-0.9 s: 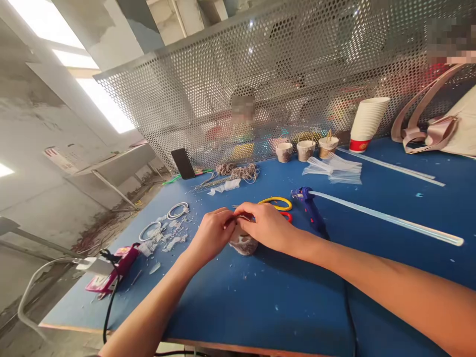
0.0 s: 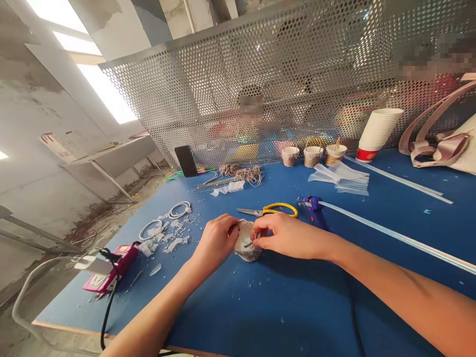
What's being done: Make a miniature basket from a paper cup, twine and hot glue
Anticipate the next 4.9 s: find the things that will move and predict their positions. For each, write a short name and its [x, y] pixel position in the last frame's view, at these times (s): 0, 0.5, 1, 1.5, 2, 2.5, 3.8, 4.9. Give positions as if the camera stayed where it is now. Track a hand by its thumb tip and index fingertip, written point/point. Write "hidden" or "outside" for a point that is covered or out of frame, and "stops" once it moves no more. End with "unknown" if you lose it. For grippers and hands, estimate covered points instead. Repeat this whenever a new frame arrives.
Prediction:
left hand: [235, 226]/[241, 234] [235, 227]/[237, 239] [235, 227]/[239, 238] [233, 227]/[237, 239] [230, 229]/[236, 237] [231, 230]/[241, 226] [235, 225]/[236, 230] [247, 260]/[245, 231]
right hand: [259, 241]/[259, 247] [253, 233]/[255, 240] [257, 235]/[255, 241] [256, 235]/[253, 244] [254, 231]/[256, 242] [256, 231]/[258, 240] [260, 233]/[252, 234] [262, 231]/[258, 233]

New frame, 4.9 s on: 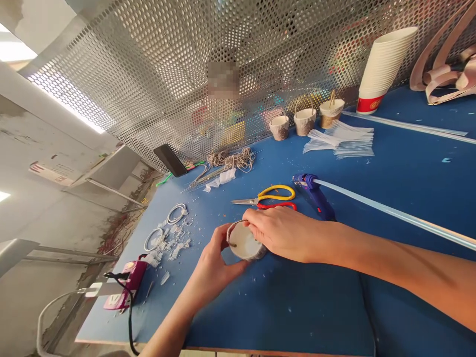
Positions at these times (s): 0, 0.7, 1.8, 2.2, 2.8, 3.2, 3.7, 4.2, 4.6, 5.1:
paper cup basket with twine handle: [245, 241] [257, 246] [268, 258] [268, 259] [268, 258] [266, 254] [267, 256] [266, 257] stops
left hand: [247, 258]/[239, 228] [264, 266]/[245, 233] [259, 244]/[267, 237] [259, 241]/[261, 241] [260, 240]/[259, 243] [253, 242]/[251, 244] [257, 239]/[252, 242] [252, 245]/[260, 240] [251, 246]/[261, 245] [251, 247]/[259, 247]
right hand: [255, 228]/[250, 231] [264, 230]/[259, 233] [268, 229]/[254, 231] [267, 228]/[253, 231] [266, 233]/[258, 231] [307, 237]/[299, 236] [263, 232]/[255, 236] [262, 233]/[255, 237] [259, 236]/[253, 239] [258, 238]/[251, 242]

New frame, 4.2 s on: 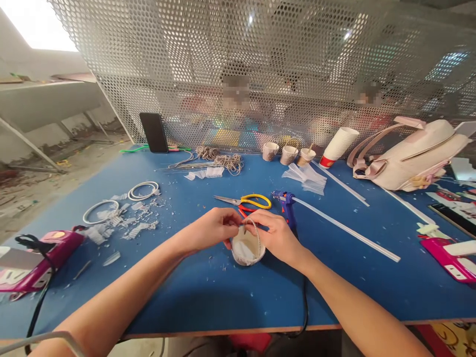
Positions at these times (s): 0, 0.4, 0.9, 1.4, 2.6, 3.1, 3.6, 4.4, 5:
paper cup basket with twine handle: [248, 246] [248, 247] [248, 247] [247, 248] [252, 248] [255, 247] [255, 254] [258, 255] [257, 248]
left hand: [240, 234]/[245, 231] [239, 234]/[246, 236] [238, 235]/[243, 237] [235, 233]/[238, 237] [239, 239]/[245, 240] [241, 241]/[247, 248] [242, 266]/[257, 253] [246, 266]/[253, 254] [246, 255]/[255, 240]
right hand: [248, 226]/[242, 229] [247, 228]/[240, 229] [246, 229]/[238, 231] [244, 230]/[238, 228] [273, 245]/[269, 253] [275, 245]/[271, 251] [275, 250]/[266, 253] [279, 248]/[269, 251] [274, 239]/[269, 225]

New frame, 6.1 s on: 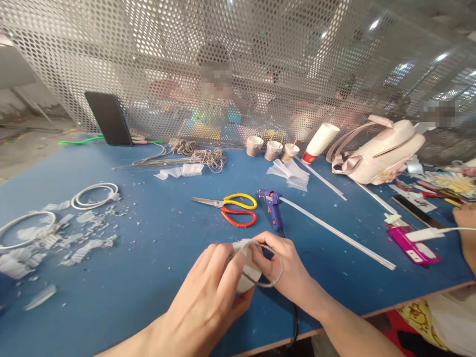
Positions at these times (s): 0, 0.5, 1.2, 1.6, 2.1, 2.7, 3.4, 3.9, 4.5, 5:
paper cup basket with twine handle: [246, 266] [246, 266] [248, 269] [244, 267] [247, 272] [241, 274] [238, 273] stops
left hand: [236, 275]/[248, 266] [239, 276]/[250, 265] [243, 280]/[256, 264] [239, 276]/[248, 270] [258, 288]/[263, 278] [255, 256]/[256, 244] [242, 250]/[252, 244] [243, 250]/[249, 243] [242, 249]/[244, 244] [237, 253]/[244, 246]
right hand: [253, 248]/[252, 255] [254, 247]/[253, 256] [253, 252]/[256, 259] [255, 247]/[252, 257] [253, 254]/[252, 264] [257, 254]/[258, 265] [256, 253]/[260, 265] [259, 253]/[258, 264] [258, 246]/[250, 250] [257, 253]/[244, 249]

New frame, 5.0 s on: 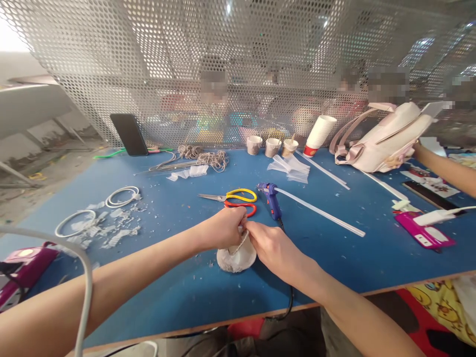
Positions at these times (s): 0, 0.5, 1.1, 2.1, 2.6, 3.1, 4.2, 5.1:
paper cup basket with twine handle: [237, 253] [236, 251] [230, 254] [225, 245] stops
left hand: [236, 237]/[241, 230] [235, 234]/[244, 232] [238, 237]/[242, 232] [138, 209]/[145, 210] [94, 234]/[91, 244] [100, 228]/[101, 227] [141, 236]/[124, 256] [108, 266]/[108, 245]
right hand: [252, 235]/[242, 233] [250, 233]/[243, 237] [243, 234]/[236, 229] [233, 229]/[234, 233] [255, 234]/[254, 235] [296, 238]/[292, 242] [270, 230]/[278, 243] [145, 207]/[155, 209]

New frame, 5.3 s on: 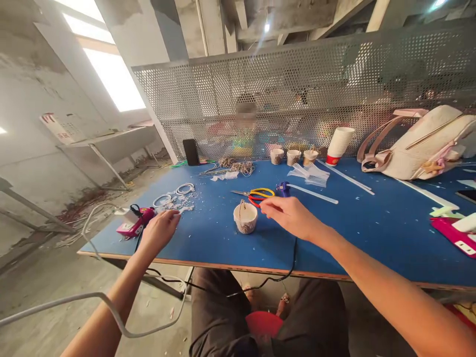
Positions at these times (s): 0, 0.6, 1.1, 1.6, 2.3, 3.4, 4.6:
blue hot glue gun: [283, 190] [283, 190] [283, 190] [283, 190] [282, 190] [261, 210] [258, 210]
left hand: [179, 216]/[180, 214] [238, 220]/[238, 205] [248, 225]/[247, 206] [242, 225]/[249, 204] [242, 225]/[246, 202] [244, 223]/[249, 205] [243, 224]/[249, 205]
right hand: [260, 206]/[258, 212] [253, 227]/[250, 197] [255, 227]/[253, 202] [283, 213]/[283, 212] [278, 196]/[281, 197] [272, 218]/[269, 219] [273, 216]/[270, 219]

